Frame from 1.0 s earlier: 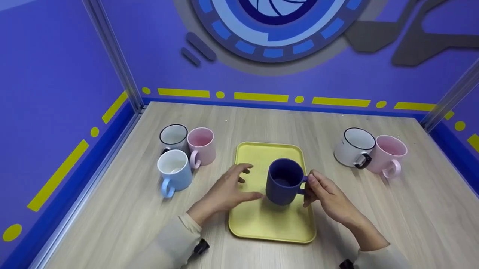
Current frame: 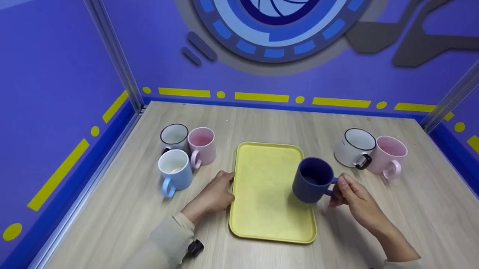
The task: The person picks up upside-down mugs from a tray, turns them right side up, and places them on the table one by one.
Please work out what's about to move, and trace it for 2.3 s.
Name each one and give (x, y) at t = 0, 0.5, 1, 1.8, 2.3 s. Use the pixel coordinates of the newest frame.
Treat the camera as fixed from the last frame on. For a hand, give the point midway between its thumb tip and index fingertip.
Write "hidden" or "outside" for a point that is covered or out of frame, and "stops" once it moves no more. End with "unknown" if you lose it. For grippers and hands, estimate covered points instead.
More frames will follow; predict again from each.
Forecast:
dark blue mug: (313, 180) (350, 178) (378, 183) stops
right hand: (339, 188) (374, 191) (397, 198) (396, 198) (391, 198)

